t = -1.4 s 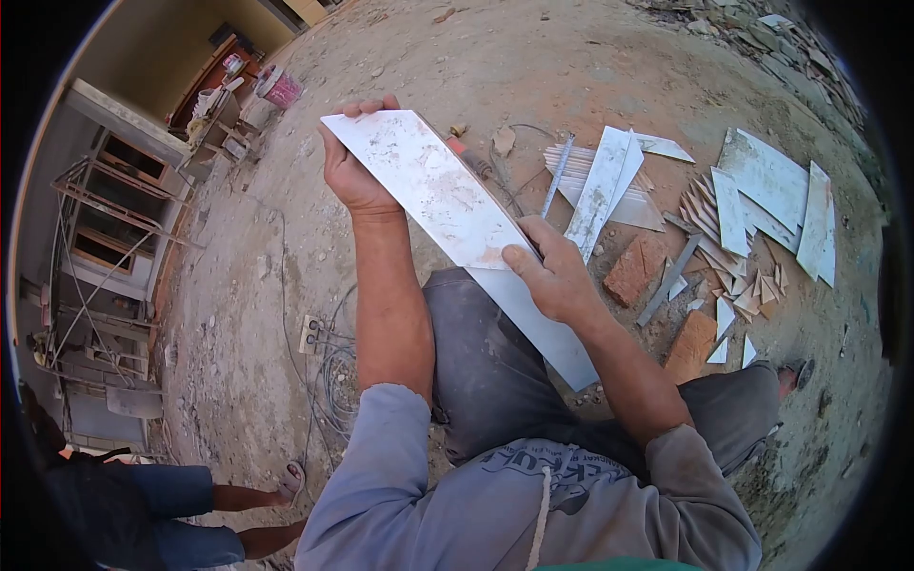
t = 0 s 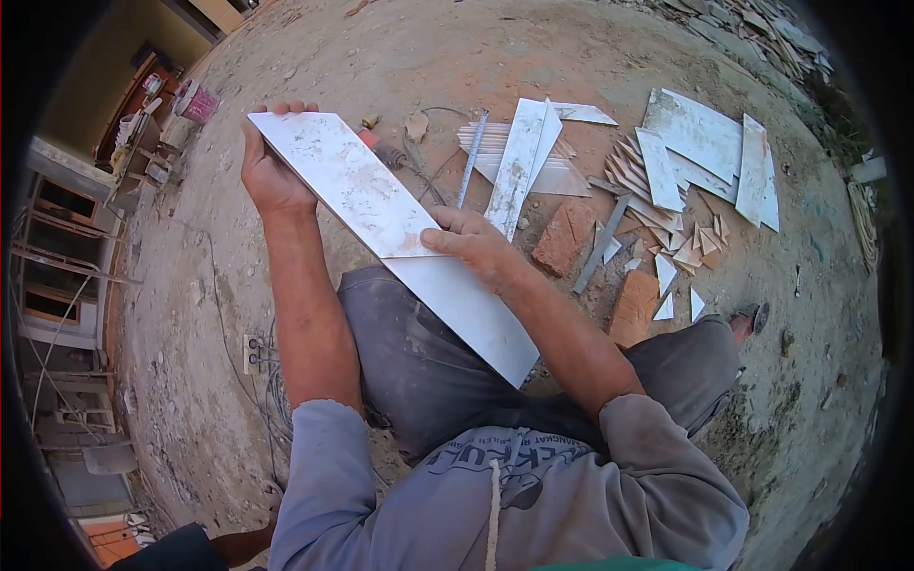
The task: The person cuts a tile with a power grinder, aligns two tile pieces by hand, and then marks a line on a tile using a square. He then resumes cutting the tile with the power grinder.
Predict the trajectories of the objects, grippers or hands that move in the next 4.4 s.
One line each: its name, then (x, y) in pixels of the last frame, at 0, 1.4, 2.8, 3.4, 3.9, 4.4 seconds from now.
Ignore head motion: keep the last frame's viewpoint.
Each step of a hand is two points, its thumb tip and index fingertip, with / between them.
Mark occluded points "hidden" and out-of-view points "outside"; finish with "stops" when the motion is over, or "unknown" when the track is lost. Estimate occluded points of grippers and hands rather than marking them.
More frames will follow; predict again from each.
short white angle-cut tile piece: (347, 181) (347, 182) (344, 181) (345, 181) (372, 146) (396, 113)
long white tile strip: (450, 303) (454, 301) (445, 301) (448, 299) (454, 282) (469, 263)
left hand: (244, 125)/(265, 112) (242, 131)/(261, 116) (244, 132)/(260, 125) (242, 133)/(262, 126) (344, 104)/(341, 121) (419, 131)/(410, 122)
right hand: (423, 235)/(409, 227) (423, 238)/(407, 231) (422, 240)/(402, 228) (425, 238)/(403, 226) (436, 213)/(422, 203) (458, 190)/(443, 182)

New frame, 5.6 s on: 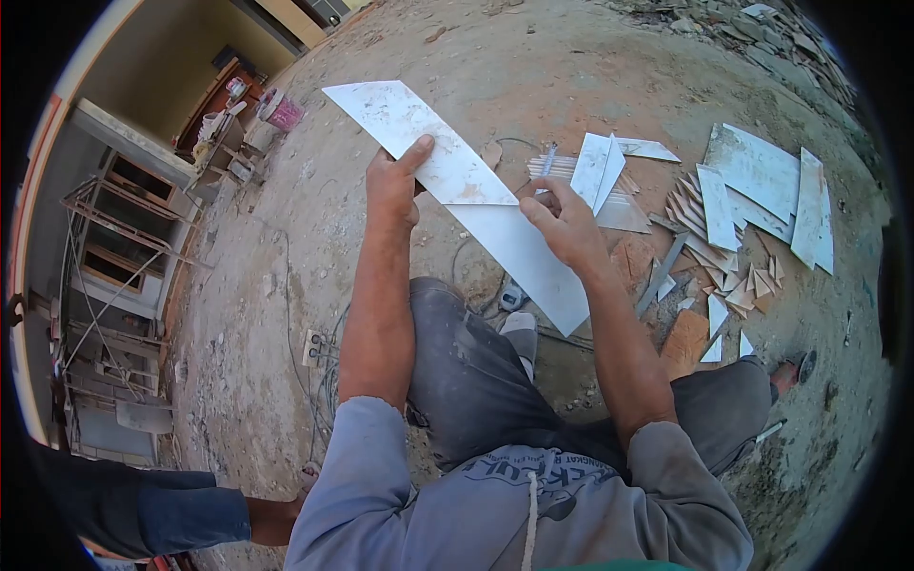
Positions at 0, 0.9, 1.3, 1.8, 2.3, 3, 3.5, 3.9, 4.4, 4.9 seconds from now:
short white angle-cut tile piece: (421, 143) (402, 140) (418, 134) (476, 126) (490, 123) (491, 127) (503, 135) (505, 138) (533, 130) (539, 137)
long white tile strip: (514, 246) (500, 225) (515, 243) (557, 260) (578, 266) (586, 268) (577, 280) (570, 280) (585, 270) (609, 265)
left hand: (432, 138)/(422, 134) (407, 135)/(396, 127) (431, 135)/(419, 124) (495, 137)/(481, 121) (498, 124)/(489, 112) (501, 129)/(501, 124) (514, 141)/(510, 135) (471, 114)/(479, 115) (493, 127)/(441, 101) (523, 158)/(483, 108)
right hand: (524, 204)/(533, 190) (521, 210)/(537, 187) (524, 200)/(537, 181) (541, 182)/(538, 178) (536, 166)/(531, 158) (534, 169)/(531, 155) (541, 183)/(538, 164) (542, 182)/(532, 161) (565, 173)/(558, 157) (576, 180)/(574, 162)

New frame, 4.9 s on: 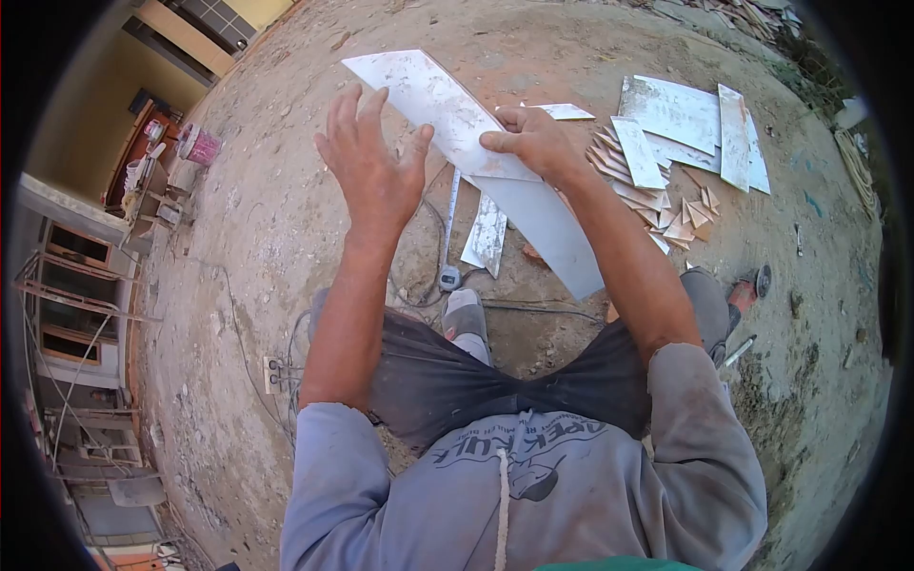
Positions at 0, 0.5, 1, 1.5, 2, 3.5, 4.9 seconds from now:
short white angle-cut tile piece: (441, 111) (368, 140) (360, 167) (531, 218) (623, 278) (616, 304) (630, 300)
long white tile strip: (531, 217) (521, 216) (512, 226) (604, 226) (684, 258) (659, 272) (653, 269)
left hand: (426, 131)/(380, 91) (486, 147)/(478, 134) (473, 160)/(464, 160) (543, 201)/(528, 189) (626, 261)/(610, 261) (620, 279)/(606, 279) (628, 279)/(614, 284)
right hand: (483, 143)/(480, 128) (470, 173)/(483, 164) (472, 192)/(484, 181) (554, 215)/(549, 203) (637, 269)/(628, 260) (644, 338)/(648, 347) (628, 370)/(637, 363)

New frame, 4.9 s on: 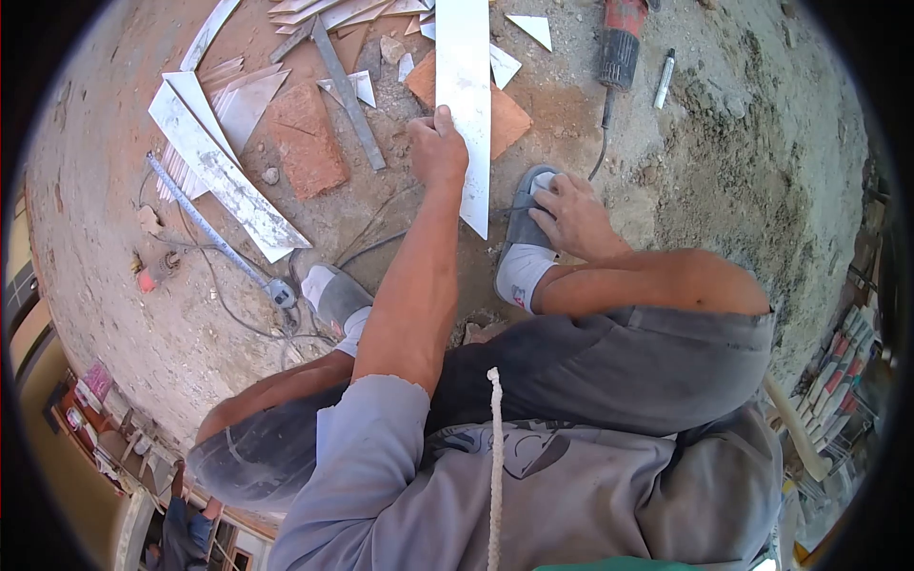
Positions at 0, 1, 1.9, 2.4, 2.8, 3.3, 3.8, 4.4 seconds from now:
short white angle-cut tile piece: (466, 128) (466, 138) (464, 137) (465, 149) stops
red and black angle grinder: (623, 34) (623, 34) (623, 34) (626, 18) (627, 26) (690, 253) (701, 215) (753, 287)
left hand: (440, 107)/(430, 123) (441, 105)/(430, 120) (438, 107)/(432, 122) (390, 105)/(396, 122) (412, 78)/(399, 92) (708, 255)/(649, 166) (664, 232)/(615, 158) (671, 272)/(663, 232)
right hand: (536, 217)/(541, 197) (594, 265)/(589, 260) (659, 161)/(651, 155) (603, 28)/(641, 40) (610, 33)/(629, 43) (733, 83)/(685, 73) (707, 118)/(673, 108) (732, 177)/(684, 121)

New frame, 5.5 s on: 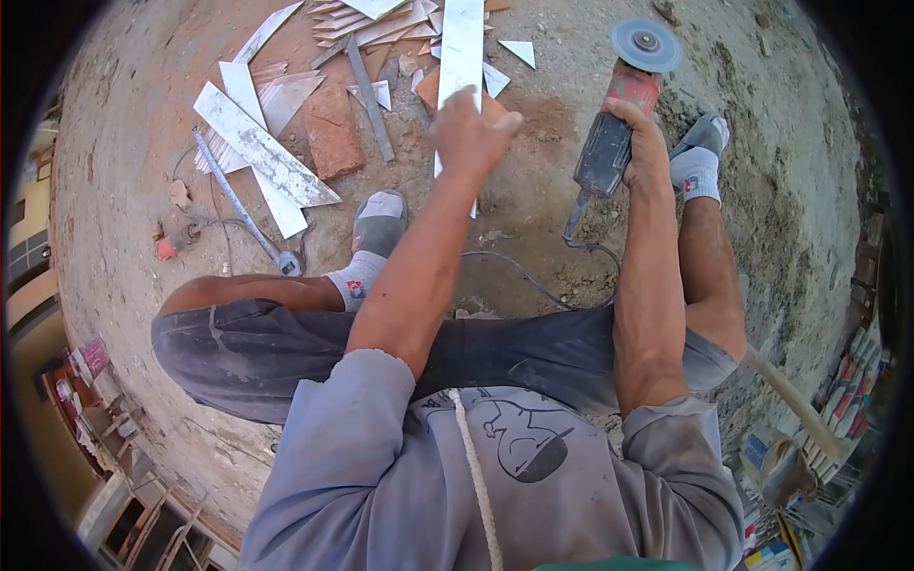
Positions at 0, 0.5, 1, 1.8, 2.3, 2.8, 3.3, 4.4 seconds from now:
red and black angle grinder: (621, 120) (618, 99) (617, 100) (594, 85) (563, 90) (573, 99) (567, 95) (540, 99)
left hand: (525, 130)/(476, 97) (486, 148)/(431, 113) (484, 145)/(434, 112) (479, 144)/(431, 118) (480, 144)/(437, 125) (482, 144)/(436, 124) (483, 142)/(437, 125) (480, 144)/(431, 120)
right hand: (612, 101)/(608, 107) (602, 84)/(602, 88) (600, 88)/(601, 89) (576, 88)/(583, 83) (546, 102)/(561, 93) (549, 104)/(566, 97) (549, 106)/(568, 96) (544, 127)/(563, 101)

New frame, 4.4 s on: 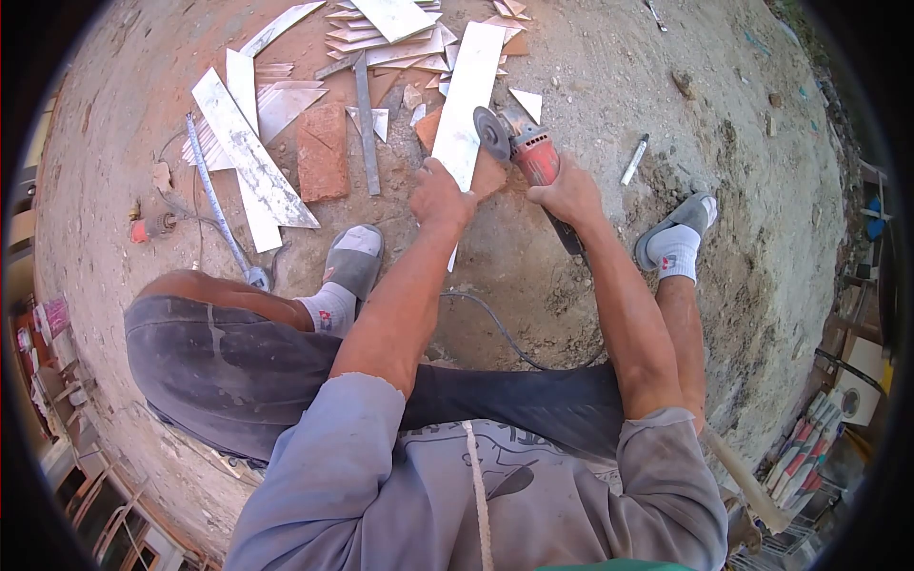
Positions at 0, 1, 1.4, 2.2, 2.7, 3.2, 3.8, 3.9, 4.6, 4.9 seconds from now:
short white angle-cut tile piece: (456, 160) (456, 156) (455, 154) (402, 163) (370, 160) (379, 172) stops
long white tile strip: (468, 107) (466, 89) (466, 62) (459, 138) (459, 138) (459, 138) (459, 138) (459, 138) (469, 128) (489, 134)
red and black angle grinder: (540, 168) (528, 156) (503, 123) (569, 170) (556, 162) (524, 138) (481, 132) (502, 132) (525, 128) (495, 129)
left hand: (469, 197)/(425, 163) (468, 195)/(429, 166) (467, 195)/(424, 163) (425, 182)/(380, 162) (390, 180)/(355, 162) (447, 165)/(449, 190) (508, 221)/(464, 179) (510, 222)/(470, 174) (451, 168)/(436, 188) (461, 165)/(444, 184)
right hand: (537, 194)/(561, 168) (528, 184)/(551, 157) (506, 152)/(529, 126) (554, 173)/(561, 170) (548, 154)/(537, 167) (524, 128)/(496, 138) (449, 172)/(491, 154) (472, 160)/(504, 146) (508, 168)/(541, 135) (488, 177)/(517, 153)

